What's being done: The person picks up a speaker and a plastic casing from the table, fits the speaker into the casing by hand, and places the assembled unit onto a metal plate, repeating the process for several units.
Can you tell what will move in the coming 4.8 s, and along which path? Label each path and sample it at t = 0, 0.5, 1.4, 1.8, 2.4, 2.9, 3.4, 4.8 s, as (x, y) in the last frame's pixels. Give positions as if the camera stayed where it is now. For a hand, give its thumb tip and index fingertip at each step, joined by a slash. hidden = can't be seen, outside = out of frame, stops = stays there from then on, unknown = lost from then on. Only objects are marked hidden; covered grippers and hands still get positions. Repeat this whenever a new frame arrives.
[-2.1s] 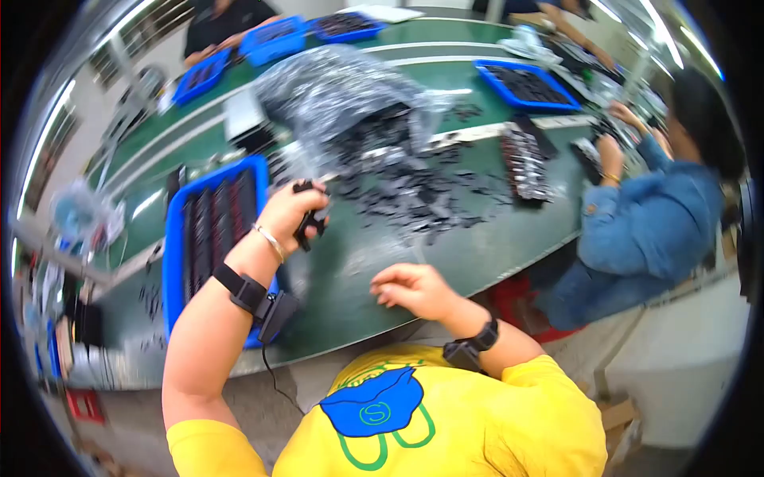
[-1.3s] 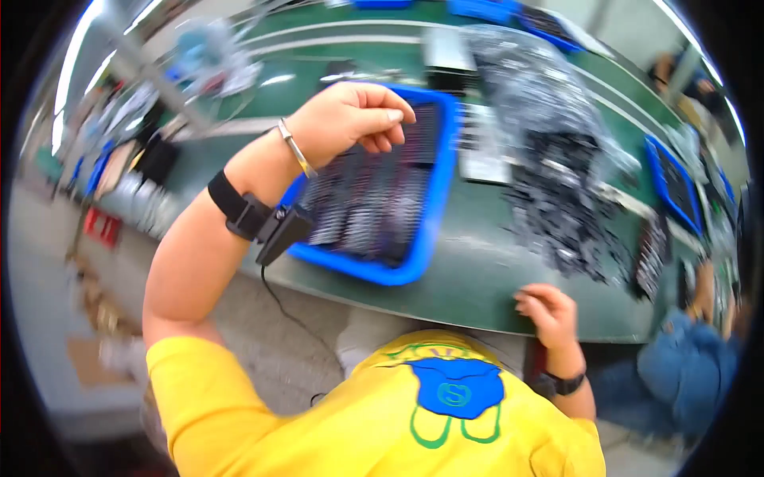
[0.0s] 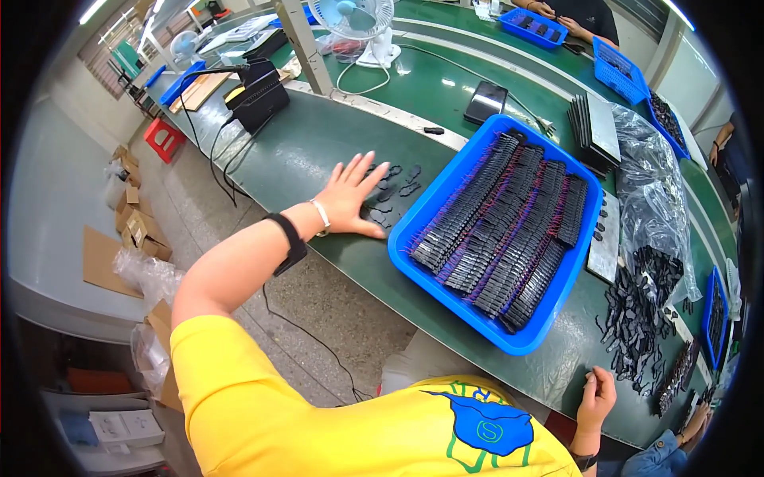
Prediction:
bunch of black plastic casings: (389, 194) (401, 198) (370, 210) (351, 208) (361, 161) (366, 160) (346, 165) hidden
left hand: (380, 233)/(388, 167) (401, 214)/(417, 191) (340, 161)/(349, 159) (295, 189)/(306, 176) (339, 156)/(359, 157) (347, 161)/(354, 153) (339, 153)/(355, 142) (337, 209)/(331, 147)
right hand: (593, 379)/(593, 372) (592, 379)/(592, 373) (520, 352)/(527, 323) (330, 226)/(346, 180) (356, 168)/(367, 175) (361, 161)/(369, 156) (358, 141)/(358, 150) (641, 357)/(635, 355)

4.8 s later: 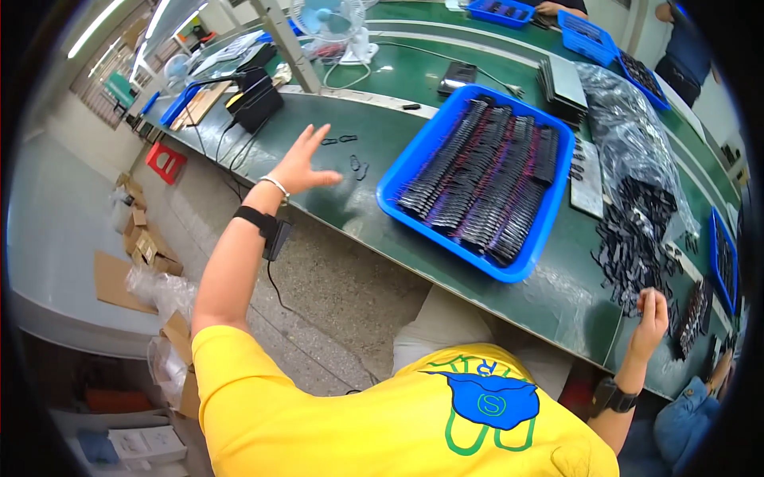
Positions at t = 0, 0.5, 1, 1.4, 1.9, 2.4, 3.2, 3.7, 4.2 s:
small bunch of black plastic casings: (346, 153) (359, 160) (361, 183) (336, 177) (305, 170) (331, 181) (285, 201) (463, 295) (595, 257)
left hand: (336, 178)/(326, 127) (373, 175)/(369, 146) (373, 184)/(366, 178) (365, 177)/(361, 174) (307, 146)/(316, 154) (337, 177)/(326, 171) (281, 183)/(284, 182) (473, 272)/(486, 276) (615, 231)/(612, 240)
right hand: (651, 295)/(644, 294) (634, 303)/(629, 306) (623, 311)/(621, 316) (620, 314)/(619, 320) (628, 294)/(625, 298) (354, 243)/(348, 224) (340, 241)/(341, 230) (584, 312)/(586, 301) (639, 290)/(643, 278)

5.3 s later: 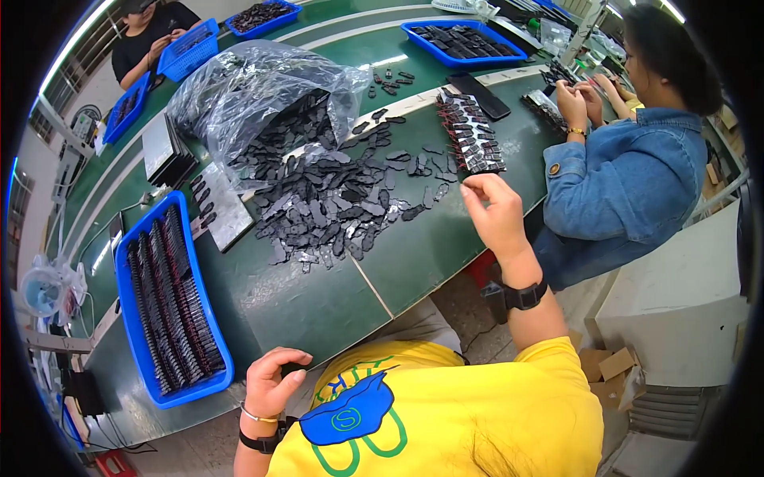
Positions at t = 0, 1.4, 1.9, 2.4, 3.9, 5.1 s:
stack of metal plates with speakers: (470, 134) (460, 124) (465, 126) (476, 123) (265, 300) (268, 309)
left hand: (303, 374)/(301, 358) (292, 368)/(294, 360) (293, 368)/(294, 359) (295, 368)/(296, 359) (268, 341)/(270, 311) (240, 338)/(238, 311)
right hand: (469, 185)/(474, 177) (455, 146)/(483, 119) (461, 146)/(485, 119) (473, 139)/(494, 111) (307, 329)/(285, 259) (281, 208)/(279, 199)

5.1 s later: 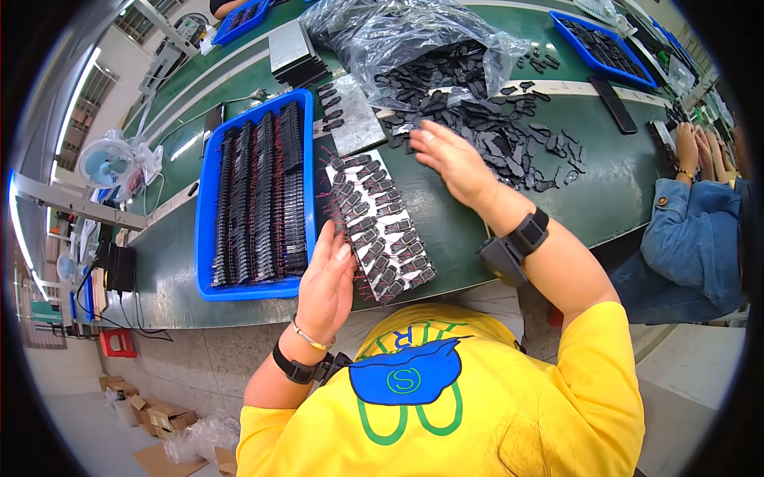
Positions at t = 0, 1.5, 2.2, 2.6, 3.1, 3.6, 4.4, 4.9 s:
stack of metal plates with speakers: (380, 227) (403, 209) stops
small black speaker with red wires: (389, 292) (409, 287) (412, 280) stops
left hand: (337, 247)/(338, 221) (395, 298)/(376, 253) (401, 291)/(400, 270) (401, 291)/(401, 274) (400, 290)/(399, 283) (390, 284)/(394, 277) (396, 273)/(405, 275) (395, 274)/(404, 278)
right hand: (421, 134)/(415, 128) (433, 285)/(421, 278) (420, 288)/(415, 273) (420, 290)/(416, 271) (422, 284)/(415, 269) (426, 286)/(414, 274) (429, 283)/(416, 272) (424, 287)/(419, 266)

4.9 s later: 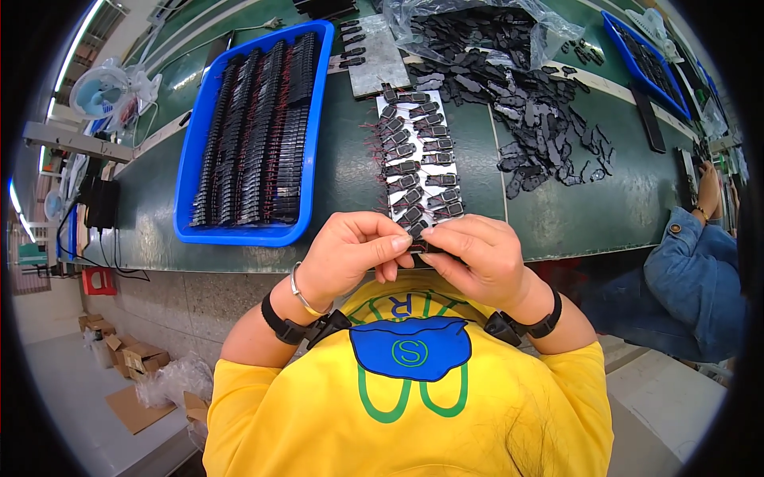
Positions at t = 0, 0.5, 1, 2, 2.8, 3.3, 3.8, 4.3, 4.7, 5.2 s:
small black speaker with red wires: (417, 248) (423, 240) (422, 244) (422, 237) (415, 257) (423, 238) (399, 227) (377, 258) (397, 262) (414, 251)
black plastic casing: hidden hidden hidden hidden hidden (507, 163) (502, 180) (512, 202) (504, 201) (474, 241)
left hand: (401, 237)/(409, 242) (408, 237)/(404, 229) (412, 253)/(416, 243) (412, 235)/(413, 227) (396, 246)/(401, 248) (391, 224)/(391, 231) (369, 217)/(370, 222) (346, 245)/(350, 249) (364, 249)/(369, 252) (382, 244)/(387, 246)
right hand: (431, 257)/(432, 233) (431, 252)/(434, 230) (433, 251)/(429, 233) (437, 249)/(437, 238) (436, 260)/(439, 242) (505, 200)/(516, 183) (510, 206)/(508, 199) (520, 215)/(520, 196) (509, 212)/(508, 195) (479, 254)/(481, 231)

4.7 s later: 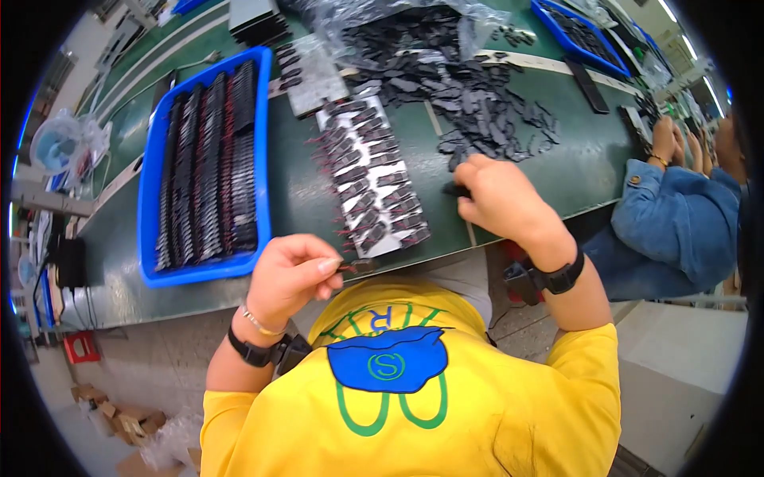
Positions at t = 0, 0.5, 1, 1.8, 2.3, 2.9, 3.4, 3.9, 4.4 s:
small black speaker with red wires: (364, 266) (378, 252) (374, 262) (378, 262) (369, 269) (369, 279) (365, 278) (379, 266) (381, 282)
black plastic casing: (457, 190) (435, 229) (379, 260) (382, 261) (371, 268) (372, 278) (369, 278) (384, 267) (386, 280)
left hand: (329, 260)/(335, 261) (346, 251)/(351, 253) (356, 252)/(363, 255) (358, 258)/(365, 259) (359, 284)/(353, 270) (357, 289)/(350, 277) (358, 286)/(356, 269) (365, 280)/(359, 268) (369, 294)/(363, 280)
right hand: (464, 199)/(460, 183) (442, 241)/(439, 218) (400, 266)/(389, 250) (399, 267)/(391, 250) (397, 279)/(383, 261) (380, 290)/(377, 269) (379, 285)/(380, 272) (386, 277)/(383, 264) (382, 289)/(380, 280)

